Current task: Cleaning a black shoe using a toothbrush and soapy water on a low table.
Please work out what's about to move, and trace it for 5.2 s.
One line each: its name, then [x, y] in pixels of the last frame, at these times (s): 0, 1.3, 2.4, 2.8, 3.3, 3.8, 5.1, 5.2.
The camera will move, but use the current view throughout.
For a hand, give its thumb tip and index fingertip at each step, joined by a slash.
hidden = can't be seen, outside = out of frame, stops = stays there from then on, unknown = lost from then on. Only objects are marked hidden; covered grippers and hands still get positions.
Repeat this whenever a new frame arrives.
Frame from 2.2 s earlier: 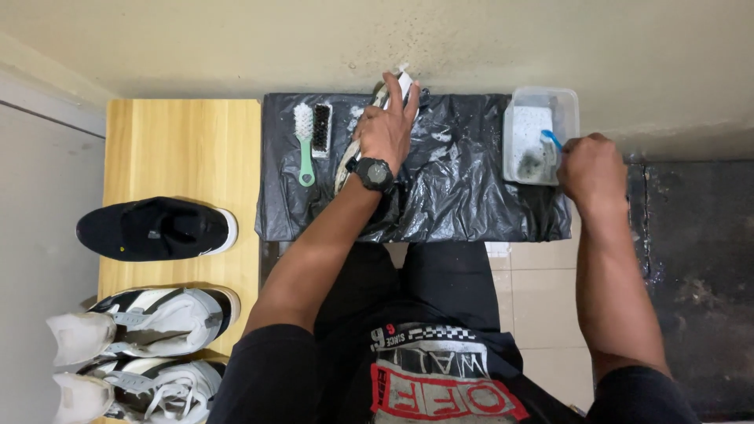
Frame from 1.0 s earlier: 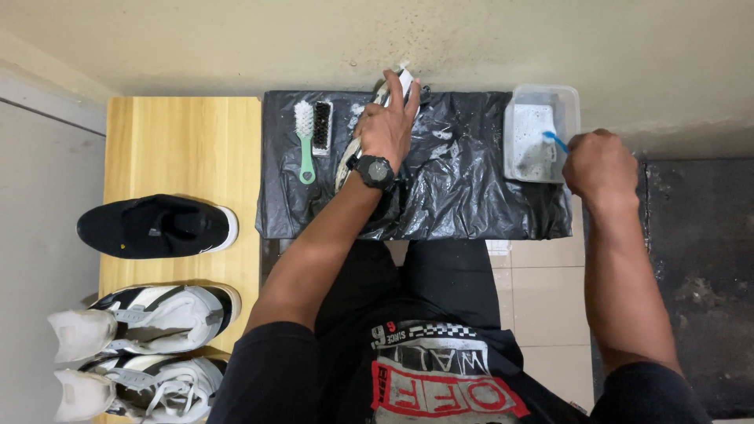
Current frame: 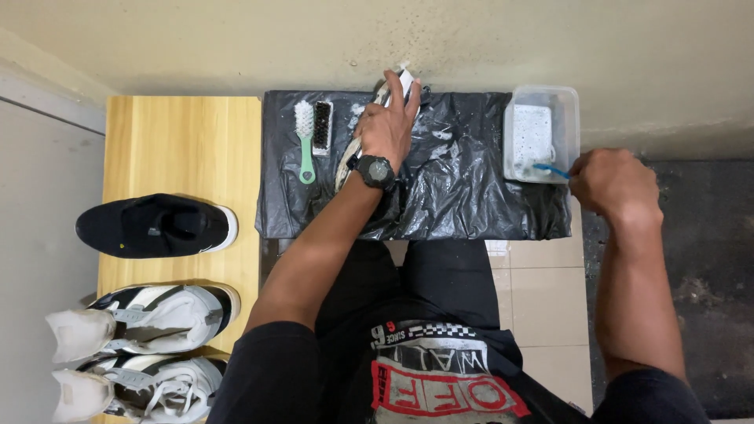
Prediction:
blue toothbrush: [561, 173] [567, 161] [560, 173] [560, 137] [536, 161] [567, 165] [566, 170] [567, 162]
right hand: [589, 183]/[570, 181] [589, 183]/[571, 177] [584, 183]/[567, 179] [572, 144]/[567, 151] [552, 169]/[543, 169] [594, 178]/[582, 184] [592, 183]/[571, 180] [590, 174]/[574, 177]

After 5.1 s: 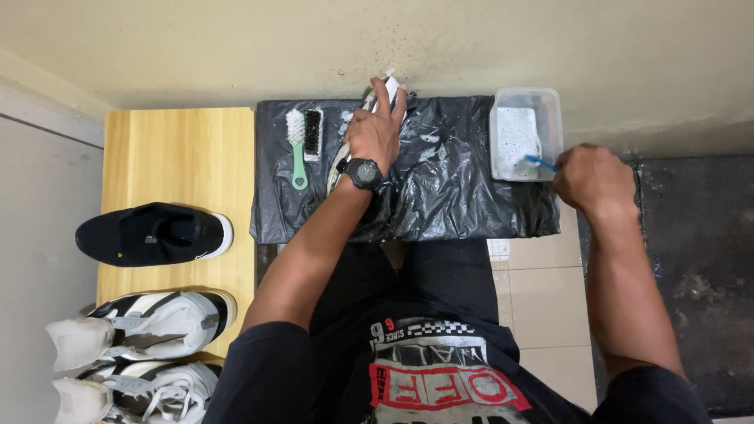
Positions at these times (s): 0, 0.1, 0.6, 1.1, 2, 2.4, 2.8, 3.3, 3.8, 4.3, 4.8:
blue toothbrush: [549, 166] [550, 159] [538, 128] [544, 164] [531, 128] [541, 161] [514, 156] [520, 127] [538, 156] [543, 175] [565, 165]
right hand: [573, 178]/[555, 176] [572, 169]/[558, 173] [557, 149]/[548, 145] [569, 175]/[566, 184] [551, 147]/[542, 145] [563, 174]/[548, 178] [530, 162]/[519, 160] [545, 142]/[528, 135] [557, 176]/[545, 164] [552, 206]/[549, 185] [567, 192]/[571, 180]

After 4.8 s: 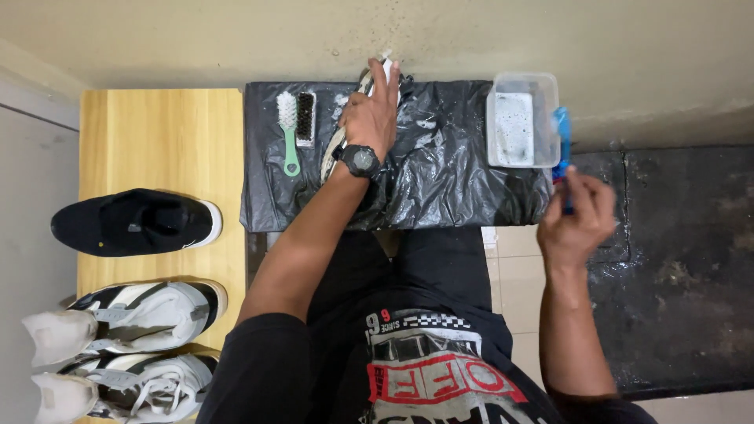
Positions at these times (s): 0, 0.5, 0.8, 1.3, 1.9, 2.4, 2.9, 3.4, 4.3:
black shoe with white sole: [356, 126] [354, 125] [355, 126] [354, 126] [355, 127] [370, 147] [376, 126] [373, 152] [368, 153]
blue toothbrush: [565, 151] [529, 161] [561, 154] [537, 159] [525, 165] [513, 176] [426, 205] [353, 201] [404, 112]
left hand: [384, 113]/[394, 64] [381, 108]/[392, 61] [383, 112]/[394, 62] [381, 110]/[393, 63] [380, 111]/[393, 63] [411, 116]/[387, 45] [358, 173]/[329, 135] [348, 193]/[327, 168] [346, 203]/[318, 171]
right hand: [566, 179]/[572, 166] [537, 189]/[536, 173] [562, 189]/[563, 173] [544, 195]/[543, 177] [530, 200]/[530, 180] [519, 222]/[519, 191] [440, 230]/[436, 214] [384, 216]/[364, 206] [419, 148]/[408, 121]

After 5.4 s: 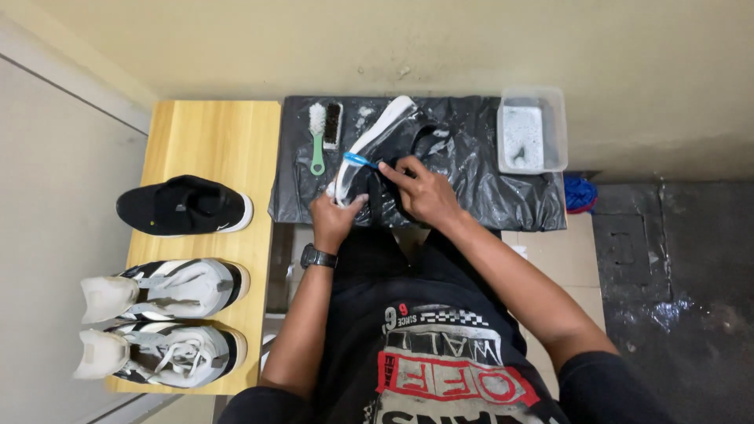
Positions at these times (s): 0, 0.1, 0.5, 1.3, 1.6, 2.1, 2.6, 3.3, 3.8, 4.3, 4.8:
black shoe with white sole: [383, 155] [384, 153] [384, 157] [416, 133] stops
blue toothbrush: [373, 165] [378, 155] [418, 118] [398, 147] [449, 108] [430, 110] [378, 152] [449, 97] [377, 154] [442, 105] [395, 139]
left hand: [365, 192]/[350, 195] [365, 192]/[348, 192] [368, 196]/[346, 172] [388, 163]/[375, 131] [388, 164]/[376, 128] [386, 159]/[376, 120] [387, 162]/[377, 126] [386, 162]/[376, 125] [384, 165]/[377, 127] [385, 165]/[375, 126] [387, 164]/[373, 132]
right hand: [405, 181]/[381, 170] [406, 175]/[386, 161] [434, 142]/[420, 121] [428, 168]/[407, 151] [463, 139]/[453, 115] [445, 143]/[435, 118] [409, 169]/[386, 157] [456, 131]/[451, 105] [406, 172]/[386, 163] [457, 138]/[446, 113] [421, 163]/[403, 147]

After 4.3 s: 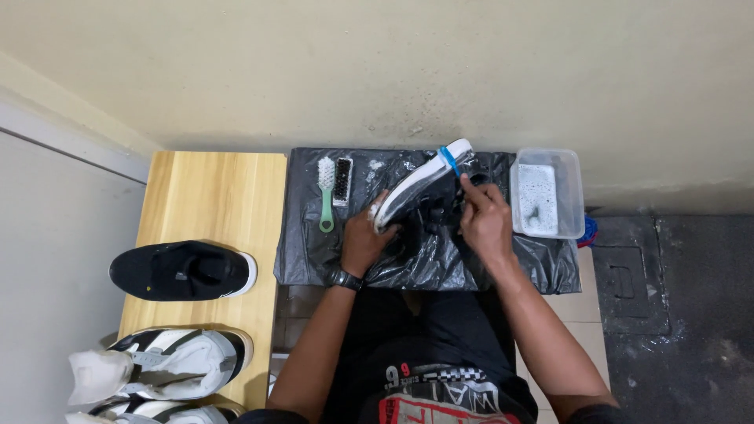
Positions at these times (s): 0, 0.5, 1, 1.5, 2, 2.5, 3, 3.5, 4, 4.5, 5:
blue toothbrush: [457, 171] [410, 210] [401, 232] [467, 169] [402, 217] [457, 173] [462, 164] [411, 212] [477, 160] [410, 210] [428, 194]
right hand: [473, 204]/[462, 180] [436, 234]/[418, 218] [435, 244]/[410, 239] [480, 200]/[472, 180] [431, 241]/[411, 226] [473, 204]/[461, 183] [473, 199]/[465, 175] [441, 232]/[421, 219] [485, 193]/[483, 167] [436, 237]/[418, 222] [449, 224]/[432, 206]

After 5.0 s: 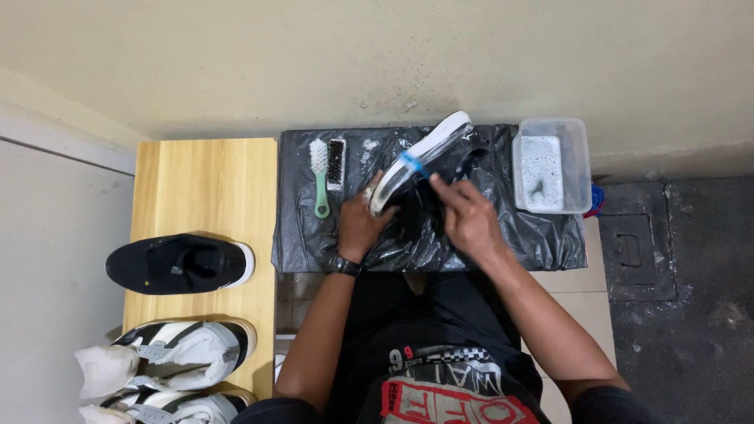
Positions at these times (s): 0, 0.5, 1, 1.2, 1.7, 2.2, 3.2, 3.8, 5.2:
black shoe with white sole: [425, 168] [425, 168] [425, 168] [426, 168] [424, 168] [424, 168] [416, 179] [413, 178] [409, 175]
blue toothbrush: [425, 172] [474, 134] [399, 202] [394, 215] [471, 141] [434, 164] [468, 155] [409, 191] [427, 185]
left hand: [396, 211]/[381, 174] [396, 210]/[380, 173] [398, 210]/[382, 173] [397, 212]/[383, 173] [397, 211]/[380, 172] [397, 210]/[380, 172] [385, 230]/[370, 176] [378, 230]/[363, 174] [377, 223]/[356, 174]
right hand: [448, 202]/[430, 184] [482, 172]/[476, 144] [432, 220]/[409, 210] [431, 225]/[404, 220] [484, 178]/[474, 152] [454, 198]/[438, 176] [474, 193]/[468, 168] [429, 215]/[415, 201] [448, 214]/[433, 196]

